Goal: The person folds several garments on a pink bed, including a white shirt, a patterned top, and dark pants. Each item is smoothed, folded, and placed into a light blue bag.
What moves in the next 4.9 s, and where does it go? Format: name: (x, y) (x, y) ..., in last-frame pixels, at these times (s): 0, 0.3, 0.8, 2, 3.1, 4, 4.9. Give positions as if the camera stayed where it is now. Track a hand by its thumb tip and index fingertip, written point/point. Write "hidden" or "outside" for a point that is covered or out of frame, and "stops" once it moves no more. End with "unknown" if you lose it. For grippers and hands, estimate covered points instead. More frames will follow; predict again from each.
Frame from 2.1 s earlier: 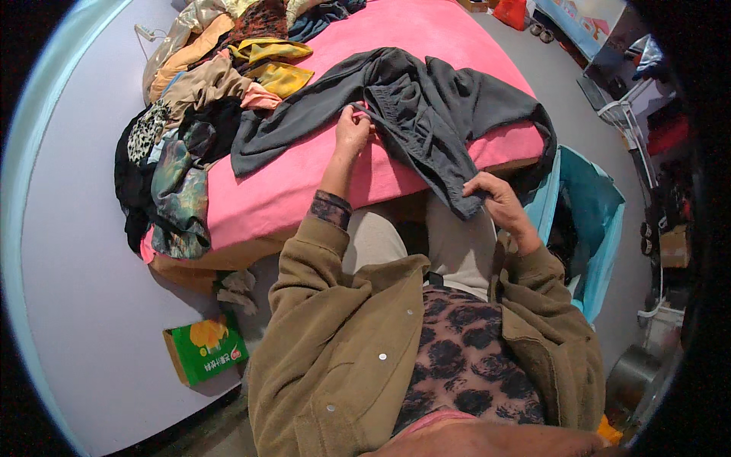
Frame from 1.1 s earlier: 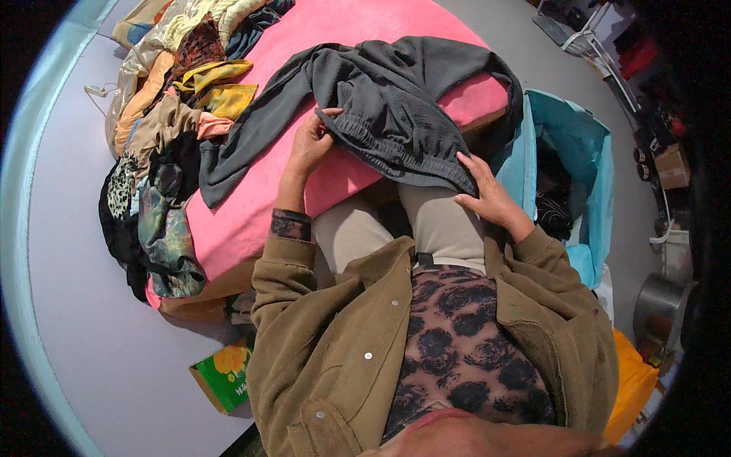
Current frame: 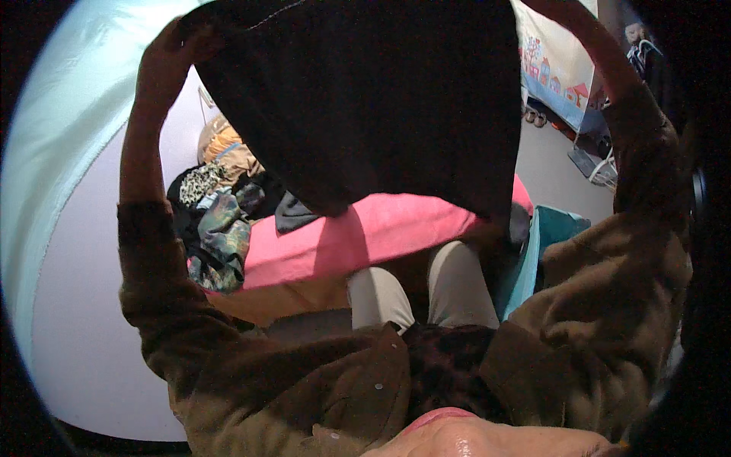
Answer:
dark gray pants: (371, 109) (403, 148) (392, 179) (412, 187) (399, 182) (155, 197) (156, 316)
left hand: (208, 28)/(204, 20) (154, 104)/(163, 73) (332, 63)/(341, 46) (361, 150)/(373, 145) (367, 106)/(358, 98) (45, 74)/(45, 77) unknown
right hand: outside (530, 38)/(507, 11) (359, 77)/(337, 73) (367, 100)/(353, 101) (363, 94)/(354, 89) (265, 316)/(251, 309) (267, 392)/(248, 385)

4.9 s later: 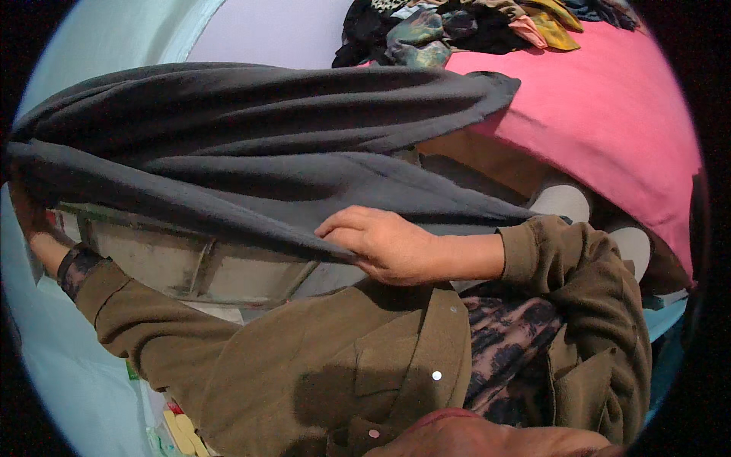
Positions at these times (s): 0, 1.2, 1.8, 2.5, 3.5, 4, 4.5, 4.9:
dark gray pants: (268, 143) (207, 253) (229, 200) (278, 123) hidden (544, 57) (545, 115) (603, 126)
right hand: (350, 254)/(334, 241) (365, 337)/(356, 330) (367, 244)/(343, 235) (430, 59)/(430, 53) unknown

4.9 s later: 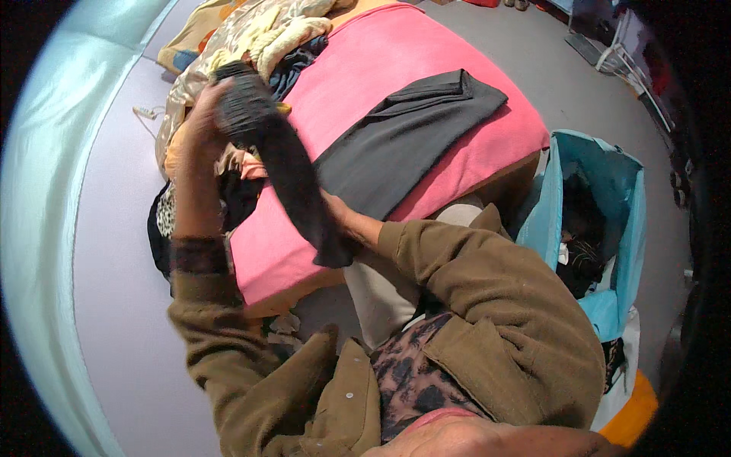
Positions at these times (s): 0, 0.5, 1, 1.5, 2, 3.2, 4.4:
dark gray pants: (354, 171) (398, 144) (385, 155) (385, 147) (390, 143) (396, 144) (342, 175)
left hand: (231, 86)/(241, 84) (345, 126)/(342, 118) (334, 133)/(329, 128) (331, 138)/(326, 136) (326, 128)/(321, 128) (358, 210)/(340, 190) (252, 199)/(245, 177)
right hand: (311, 189)/(302, 192) (367, 235)/(363, 237) (461, 97)/(461, 78) (448, 51)/(455, 42) (422, 116)/(419, 97) (447, 74)/(449, 72) (318, 163)/(325, 141)

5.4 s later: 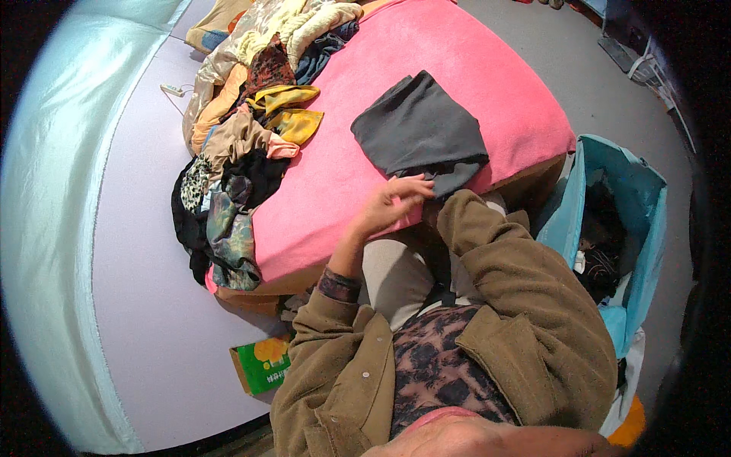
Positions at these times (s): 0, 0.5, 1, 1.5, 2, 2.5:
left hand: (414, 196)/(422, 187) (398, 129)/(392, 114) (412, 132)/(389, 113) (406, 145)/(385, 125) (385, 163)/(363, 149) (399, 193)/(379, 170)
right hand: (400, 142)/(382, 144) (403, 143)/(385, 145) (460, 135)/(444, 132) (399, 118)/(395, 98) (431, 115)/(445, 107) (430, 109)/(433, 117)

